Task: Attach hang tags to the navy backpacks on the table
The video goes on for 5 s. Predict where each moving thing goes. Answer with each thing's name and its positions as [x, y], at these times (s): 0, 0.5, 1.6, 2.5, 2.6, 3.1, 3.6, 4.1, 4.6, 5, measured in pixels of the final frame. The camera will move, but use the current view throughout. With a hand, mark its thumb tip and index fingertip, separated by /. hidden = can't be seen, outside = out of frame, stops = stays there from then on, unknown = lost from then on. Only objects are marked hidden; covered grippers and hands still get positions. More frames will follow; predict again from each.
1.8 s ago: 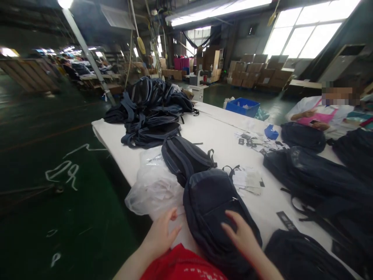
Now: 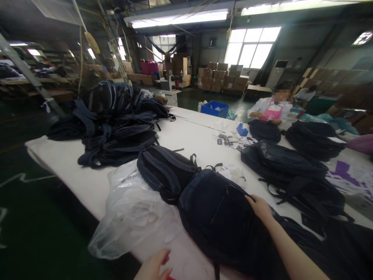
navy backpack: [224, 222] [229, 237] [210, 273] [208, 271] [208, 270] [205, 267] [209, 253] [218, 241] [217, 237] [231, 232]
left hand: [169, 262]/[173, 246] [222, 214]/[220, 196] [204, 234]/[203, 235] [205, 235]/[203, 236] [205, 236]/[203, 237] [202, 252]/[200, 244] outside/[209, 260] [180, 269]/[183, 247] [178, 277]/[182, 256] [209, 262]/[204, 229]
right hand: [247, 196]/[247, 200] [251, 212]/[249, 213] [207, 257]/[209, 246] [211, 251]/[208, 253] [211, 252]/[208, 255] [209, 274]/[205, 272] [242, 253]/[237, 233] [250, 209]/[252, 201] [232, 272]/outside [254, 232]/[256, 244]

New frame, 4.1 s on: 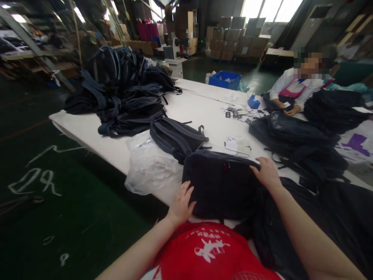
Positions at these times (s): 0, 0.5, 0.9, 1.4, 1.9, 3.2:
navy backpack: [223, 185] [221, 185] [235, 173] [230, 197] [234, 201] [238, 218]
left hand: [192, 201]/[194, 189] [191, 208]/[193, 197] [216, 192]/[212, 174] [227, 187]/[220, 190] [235, 190]/[225, 191] [223, 207]/[218, 197]
right hand: [252, 166]/[255, 160] [232, 208]/[231, 219] [254, 176]/[255, 185] [245, 168]/[246, 183] [226, 211]/[229, 209] [264, 241]/[275, 245]

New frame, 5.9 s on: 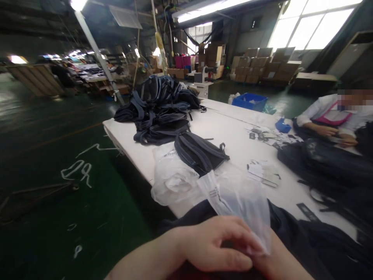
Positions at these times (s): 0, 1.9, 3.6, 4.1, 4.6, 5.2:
navy backpack: [233, 226] [248, 254] [240, 237] [241, 238] [240, 224] [274, 249]
left hand: [250, 265]/[266, 249] [254, 252]/[252, 254] [243, 244]/[248, 246] [230, 222]/[231, 219] [216, 212]/[214, 205] [248, 255]/[247, 234]

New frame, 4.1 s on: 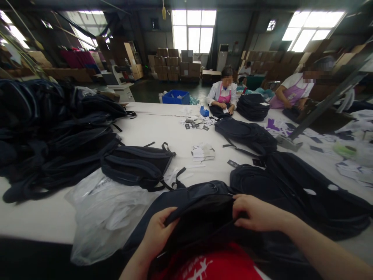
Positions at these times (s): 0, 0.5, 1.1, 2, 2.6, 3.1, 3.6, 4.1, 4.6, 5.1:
navy backpack: [192, 222] [188, 211] [203, 216] [193, 207] [199, 199] [203, 194] [178, 235] [178, 234] [169, 239] [174, 247]
left hand: [180, 216]/[182, 211] [162, 220]/[161, 213] [191, 237]/[187, 219] [179, 221]/[186, 208] unknown
right hand: [238, 223]/[234, 218] [231, 199]/[225, 195] [231, 240]/[220, 226] [196, 222]/[199, 213] unknown

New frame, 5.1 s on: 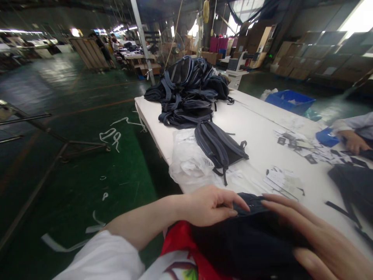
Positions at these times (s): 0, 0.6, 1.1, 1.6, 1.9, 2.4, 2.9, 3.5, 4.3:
navy backpack: [254, 241] [256, 235] [252, 227] [264, 220] [267, 217] [279, 223] [254, 199] [241, 184] [274, 229]
left hand: [235, 216]/[249, 213] [217, 194]/[225, 194] [219, 191]/[223, 190] [201, 188]/[199, 186] [203, 189]/[200, 189] [222, 199]/[227, 180] [230, 191]/[227, 183] [228, 179]/[225, 172] [260, 201]/[255, 185]
right hand: [273, 237]/[263, 206] [265, 213]/[272, 216] unknown

